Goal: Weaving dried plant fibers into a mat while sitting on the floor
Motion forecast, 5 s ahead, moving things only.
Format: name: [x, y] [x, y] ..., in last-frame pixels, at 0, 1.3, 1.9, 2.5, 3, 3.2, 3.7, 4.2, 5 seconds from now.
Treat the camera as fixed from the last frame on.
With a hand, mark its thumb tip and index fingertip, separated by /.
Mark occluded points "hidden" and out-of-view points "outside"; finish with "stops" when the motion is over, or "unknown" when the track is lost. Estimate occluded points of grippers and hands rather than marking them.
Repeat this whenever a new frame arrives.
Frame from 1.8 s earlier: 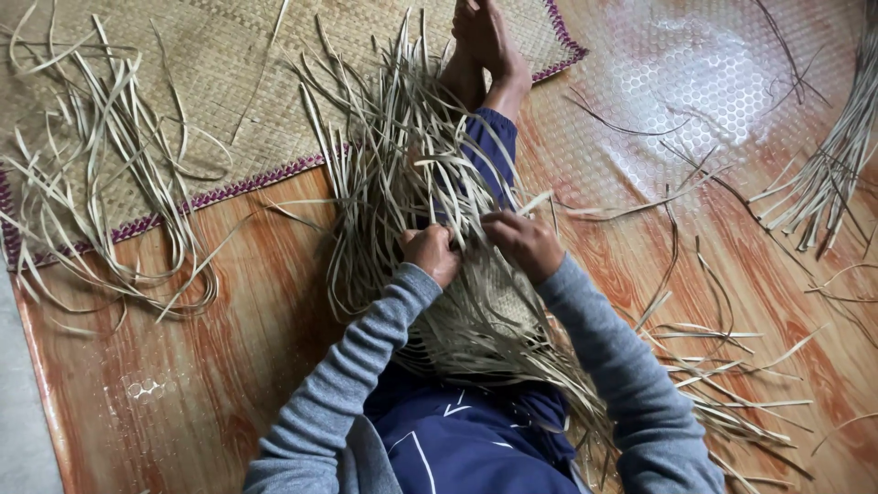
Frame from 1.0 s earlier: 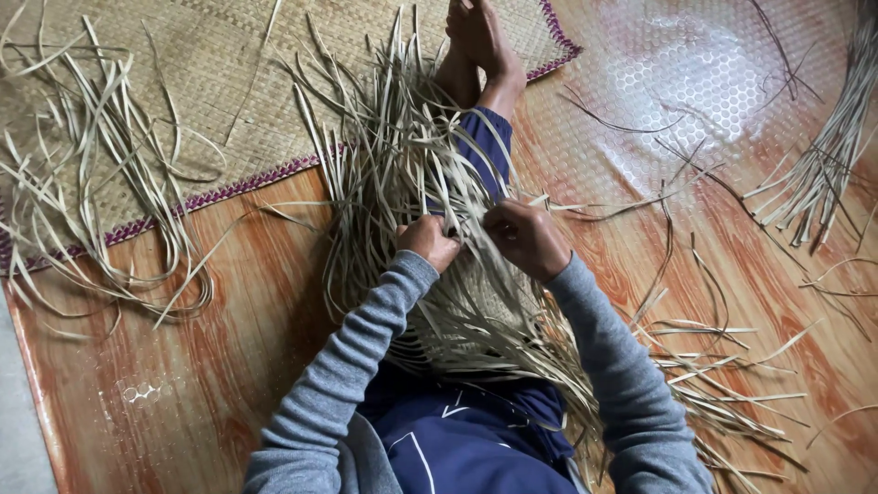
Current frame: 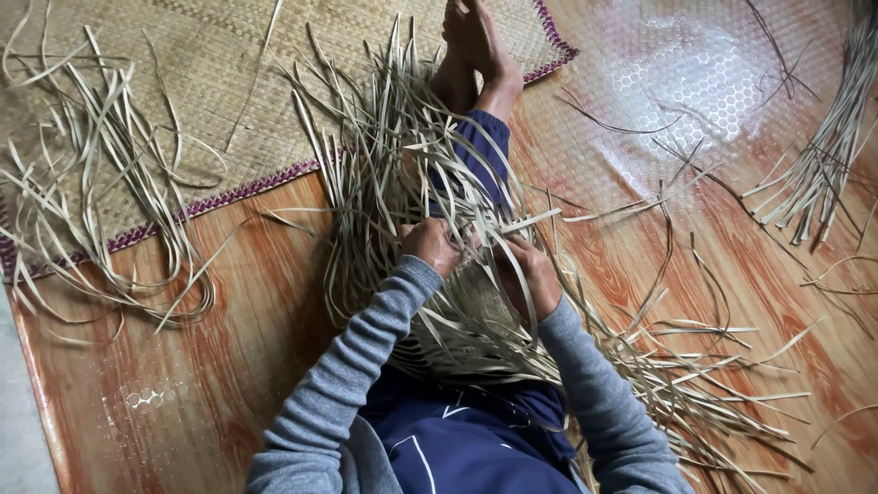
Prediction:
left hand: [456, 244]/[454, 248] [466, 214]/[459, 222] [436, 172]/[425, 172] [276, 63]/[280, 75] [416, 209]/[399, 222] [446, 241]/[425, 233] [433, 236]/[426, 237] [434, 238]/[428, 239] [430, 245]/[432, 240]
right hand: [494, 266]/[495, 254] [847, 414]/[872, 428] [465, 298]/[465, 295] [577, 386]/[572, 395] [582, 360]/[587, 360] [485, 297]/[481, 293] [447, 271]/[456, 267] [439, 216]/[440, 218] [436, 242]/[439, 230]

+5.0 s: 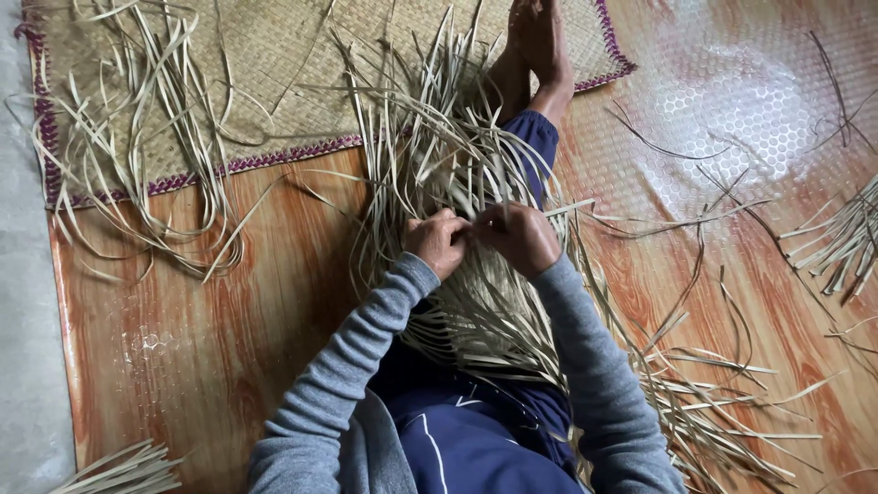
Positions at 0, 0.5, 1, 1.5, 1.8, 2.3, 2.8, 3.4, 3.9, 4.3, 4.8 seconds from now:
partly woven fiber mat with loose strands: [497, 281] [497, 284] [501, 286] [503, 283] [502, 280] [514, 277] [505, 277] [497, 283] stops
left hand: [467, 238]/[469, 234] [471, 234]/[466, 238] [481, 243]/[477, 240] [451, 148]/[446, 158] [385, 107]/[393, 111] [436, 201]/[425, 212] [445, 225]/[435, 223] [434, 249]/[432, 248] [437, 252]/[438, 250] [435, 252]/[430, 256] [438, 252]/[439, 252]
right hand: [476, 236]/[480, 224] [562, 310]/[566, 300] [502, 306]/[503, 280] [487, 311]/[496, 305] [574, 404]/[575, 394] [600, 396]/[597, 395] [496, 267]/[495, 263] [493, 269]/[492, 238] [467, 249]/[453, 238] [724, 351]/[732, 340] [481, 263]/[482, 230]

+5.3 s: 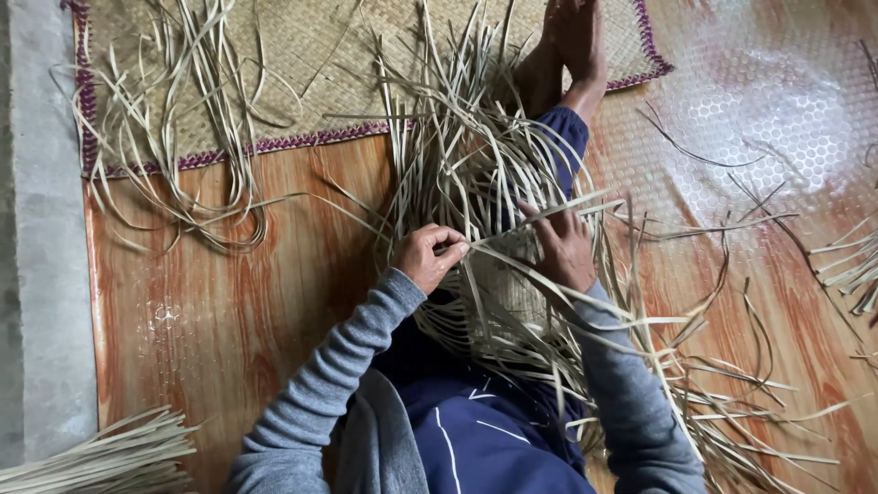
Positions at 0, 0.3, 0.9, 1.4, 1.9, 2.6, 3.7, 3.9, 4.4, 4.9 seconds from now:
left hand: [461, 248]/[463, 246] [462, 247]/[464, 245] [463, 248]/[466, 246] [463, 252]/[465, 252] [465, 249]/[468, 242] [470, 251]/[476, 240] [476, 251]/[482, 242] [477, 247]/[481, 238] [486, 244]/[484, 248] [481, 248]/[477, 246]
right hand: [516, 250]/[515, 206] [481, 242]/[482, 239] [484, 257]/[481, 258] [477, 237]/[484, 232] [484, 246]/[488, 239] [485, 218]/[497, 207] [500, 223]/[500, 228] [516, 220]/[521, 225] [506, 255]/[503, 254] [499, 226]/[508, 218]

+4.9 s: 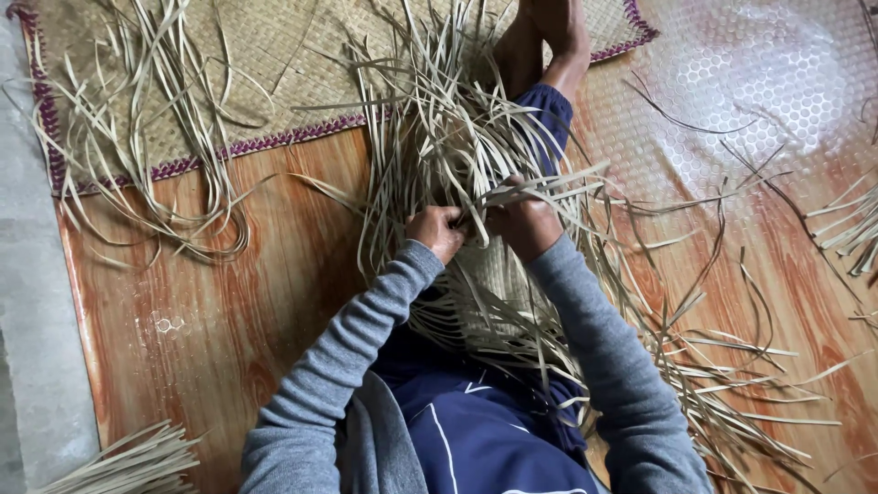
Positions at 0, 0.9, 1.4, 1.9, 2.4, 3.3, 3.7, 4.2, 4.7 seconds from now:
partly woven fiber mat with loose strands: [499, 265] [503, 264] [502, 263] [514, 266] [514, 266] [509, 269] [511, 270] [518, 266] [522, 262]
left hand: [469, 231]/[465, 229] [475, 219]/[456, 224] [477, 215]/[457, 207] [474, 201]/[444, 221] [453, 233]/[454, 232] [450, 223]/[442, 229] [453, 225]/[446, 228] [448, 229]/[451, 229] [453, 204]/[453, 223]
right hand: [485, 207]/[493, 199] [671, 242]/[673, 235] [478, 300]/[483, 288] [655, 437]/[632, 432] [476, 283]/[482, 276] [590, 129]/[553, 132] [446, 248]/[449, 239] [627, 367]/[635, 366] [573, 309]/[599, 277]

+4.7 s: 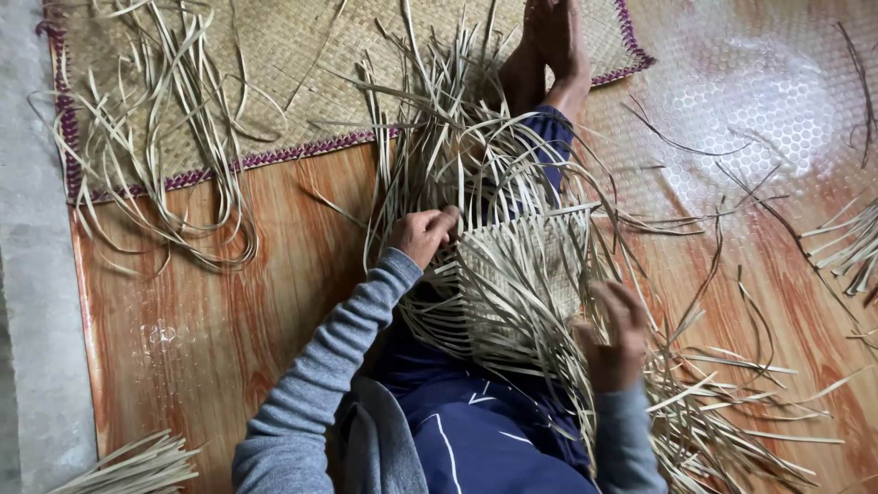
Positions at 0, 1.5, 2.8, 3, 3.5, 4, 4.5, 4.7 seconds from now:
partly woven fiber mat with loose strands: [520, 272] [501, 264] [513, 266] [514, 270] stops
left hand: [453, 215]/[453, 234] [384, 144]/[375, 139] [511, 218]/[508, 217] [516, 221]/[512, 218] [511, 223]/[507, 222] [514, 221]/[506, 224] [524, 221]/[512, 227] [517, 221]/[510, 223]
right hand: [570, 317]/[595, 285] [482, 305]/[475, 286] [475, 323]/[469, 303] [511, 294]/[505, 282] [519, 208]/[521, 200] [529, 239]/[535, 240] [531, 245]/[540, 246] [534, 226]/[541, 227]

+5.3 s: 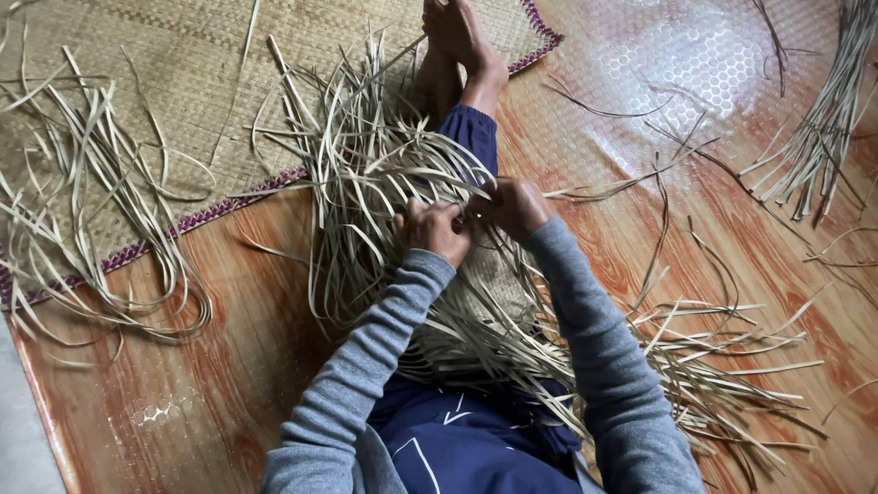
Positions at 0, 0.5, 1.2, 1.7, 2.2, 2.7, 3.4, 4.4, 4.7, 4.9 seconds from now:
left hand: [475, 220]/[460, 217] [470, 221]/[461, 228] [477, 218]/[461, 232] [475, 226]/[465, 228] [477, 217]/[466, 228] [481, 218]/[465, 230] [485, 217]/[470, 225] [492, 219]/[482, 225] [492, 218]/[479, 224] [481, 223]/[469, 228]
right hand: [469, 210]/[489, 206] [480, 238]/[490, 236] [481, 240]/[491, 234] [471, 200]/[486, 194] [483, 235]/[490, 229] [486, 240]/[496, 241] [488, 195]/[499, 187] [507, 226]/[519, 212] [498, 233]/[512, 232] [486, 215]/[497, 212]

